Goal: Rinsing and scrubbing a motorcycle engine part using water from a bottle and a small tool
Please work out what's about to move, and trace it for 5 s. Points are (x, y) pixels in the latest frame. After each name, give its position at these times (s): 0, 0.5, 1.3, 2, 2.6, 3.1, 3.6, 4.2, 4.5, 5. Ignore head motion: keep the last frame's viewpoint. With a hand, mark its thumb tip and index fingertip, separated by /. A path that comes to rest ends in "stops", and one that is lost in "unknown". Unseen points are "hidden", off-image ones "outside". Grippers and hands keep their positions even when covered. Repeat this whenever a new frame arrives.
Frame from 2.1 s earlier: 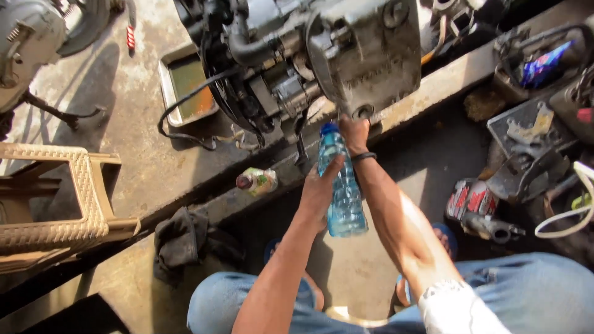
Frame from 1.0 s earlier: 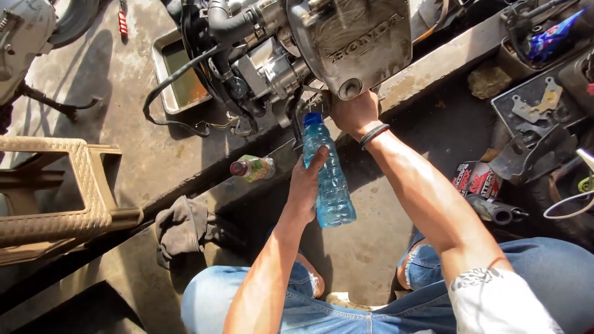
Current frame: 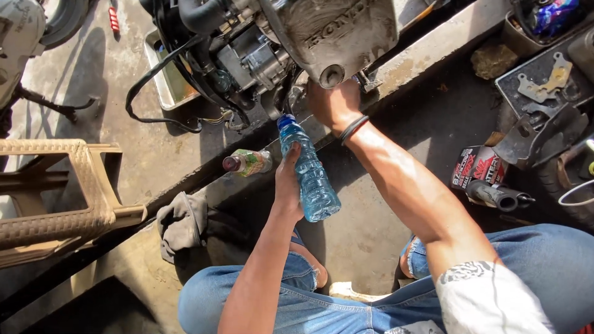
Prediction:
blue plastic water bottle: (308, 170) (317, 160) (321, 159) (322, 158) (323, 164) (323, 162) (326, 164) (322, 166) (323, 167) (321, 182)
left hand: (299, 144)/(305, 149) (309, 131)/(314, 138) (317, 133)/(317, 135) (323, 129)/(311, 133) (325, 131)/(295, 140) (326, 133)/(302, 139) (340, 134)/(315, 138) (334, 138)/(314, 139) (331, 131)/(303, 144) (314, 141)/(313, 145)
right hand: (311, 87)/(316, 94) (326, 104)/(326, 106) (324, 94)/(325, 98) (338, 80)/(341, 79) (337, 83)/(340, 93) (344, 83)/(345, 87) (358, 75)/(356, 73) (348, 79)/(351, 70) (349, 69)/(349, 66) (346, 95)/(346, 99)

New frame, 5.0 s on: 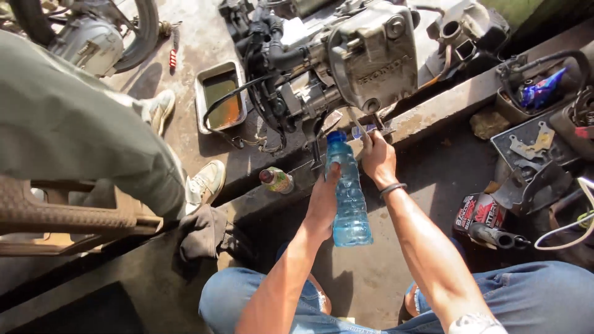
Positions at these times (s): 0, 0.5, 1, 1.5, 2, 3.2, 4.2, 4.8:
blue plastic water bottle: (346, 190) (272, 185) (248, 134) (231, 113) (234, 118) (310, 217) (320, 220) (327, 219)
small scrubbing brush: (361, 131) (342, 141) (343, 146) (342, 143) (342, 145) (349, 110) hidden hidden
left hand: (348, 152)/(340, 163) (301, 162)/(274, 153) (268, 120)/(246, 104) (247, 88)/(240, 100) (249, 105)/(229, 109) (324, 210)/(301, 188) (336, 211)/(312, 190) (343, 208)/(318, 188)
right hand: (366, 133)/(365, 137) (354, 152)/(349, 154) (354, 157)/(348, 161) (353, 155)/(348, 161) (354, 156)/(350, 161) (349, 112)/(348, 112) (351, 120)/(354, 121) (342, 122)/(344, 125)

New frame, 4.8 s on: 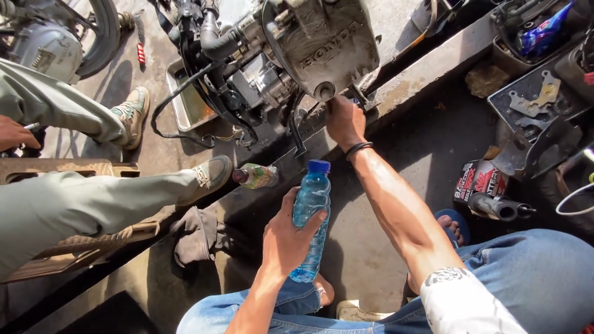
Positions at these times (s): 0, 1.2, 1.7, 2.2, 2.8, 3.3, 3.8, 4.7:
blue plastic water bottle: (311, 221) (304, 215) (305, 185) (302, 190) (301, 190) (305, 189) (319, 180) (324, 181)
small scrubbing brush: hidden (313, 100) hidden hidden (314, 98) (322, 100) (329, 103) hidden
left hand: (325, 209)/(299, 187) (298, 187)/(301, 187) (299, 161)/(304, 170) (293, 163)/(296, 166) (295, 159)/(289, 162) (301, 162)/(297, 166) (315, 158)/(310, 167) (347, 167)/(314, 153)
right hand: (324, 105)/(326, 107) (315, 105)/(322, 110) (318, 100)/(326, 105) (317, 106)/(323, 110) (305, 121)/(308, 128) (316, 107)/(322, 114) (335, 110)/(332, 107) (343, 98)/(341, 104)

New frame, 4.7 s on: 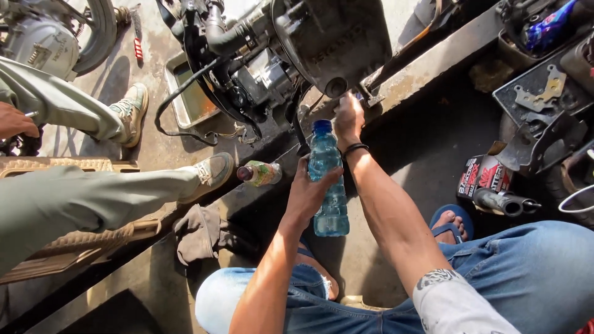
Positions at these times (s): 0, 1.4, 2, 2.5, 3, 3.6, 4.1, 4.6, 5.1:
blue plastic water bottle: (328, 179) (329, 192) (318, 204) (319, 211) (312, 206) (302, 227) (312, 203) (309, 198) (318, 192)
small scrubbing brush: hidden (356, 107) (340, 120) (344, 141) (341, 148) (335, 149) (329, 134) (323, 116) (315, 94)
left hand: (352, 164)/(316, 151) (343, 187)/(320, 164) (332, 203)/(310, 174) (333, 215)/(310, 183) (327, 214)/(303, 189) (319, 220)/(294, 206) (325, 184)/(313, 185) (321, 173)/(312, 177) (328, 172)/(320, 177)
right hand: (344, 94)/(342, 100) (340, 115)/(336, 114) (325, 124)/(327, 132) (332, 144)/(331, 157) (333, 149)/(336, 160) (339, 158)/(335, 153) (314, 133)/(308, 140) (313, 128)/(313, 131) (319, 108)/(326, 106)

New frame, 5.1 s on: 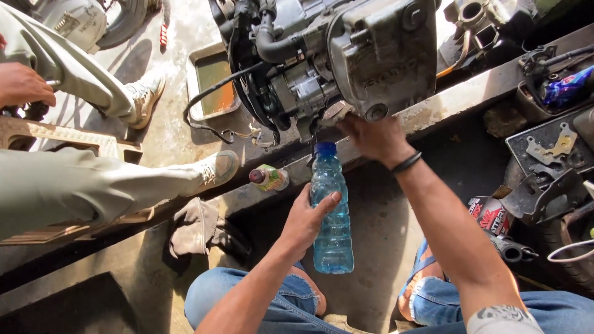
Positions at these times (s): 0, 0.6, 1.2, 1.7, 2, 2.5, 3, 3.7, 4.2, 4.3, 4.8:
blue plastic water bottle: (330, 210) (329, 208) (325, 207) (329, 209) (331, 210) (331, 210) (335, 203) (338, 205) (336, 202) (337, 199) (338, 196)
left hand: (345, 193)/(334, 195) (347, 198)/(332, 193) (321, 180)/(327, 192) (324, 183)/(331, 193) (327, 182)/(333, 193) (330, 180)/(333, 192) (329, 176)/(336, 188) (334, 176)/(341, 183) (329, 172)/(338, 180) (328, 170)/(338, 178) (331, 169)/(342, 177)
right hand: (341, 127)/(347, 127) (327, 124)/(332, 125) (325, 119)/(329, 123) (331, 115)/(334, 119) (334, 119)/(341, 123) (342, 106)/(355, 111) (348, 110)/(353, 110) (350, 117)/(351, 114) (340, 116)/(341, 117) (341, 119)/(342, 121) (345, 118)/(347, 123)

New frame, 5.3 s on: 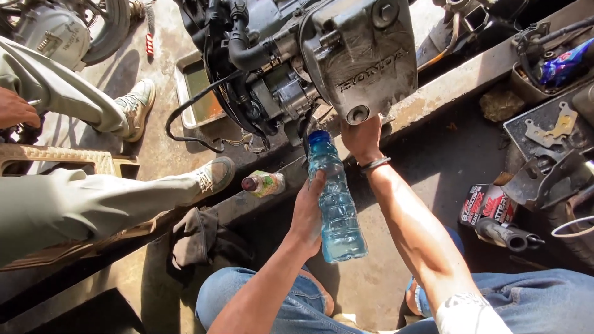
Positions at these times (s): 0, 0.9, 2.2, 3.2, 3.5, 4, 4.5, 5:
blue plastic water bottle: (334, 198) (333, 199) (328, 210) (336, 207) (336, 194) (339, 196) stops
left hand: (323, 171)/(334, 178) (325, 170)/(338, 177) (310, 182)/(326, 188) (320, 178)/(335, 178) (317, 173)/(328, 168) (323, 173)/(335, 174) (328, 171)/(331, 167) (335, 167)/(332, 165)
right hand: (343, 116)/(344, 114) (339, 119)/(339, 116) (320, 128)/(322, 127) (338, 117)/(336, 119) (335, 117)/(328, 119) (331, 110)/(333, 112) (349, 105)/(347, 106) (339, 107)/(335, 107)

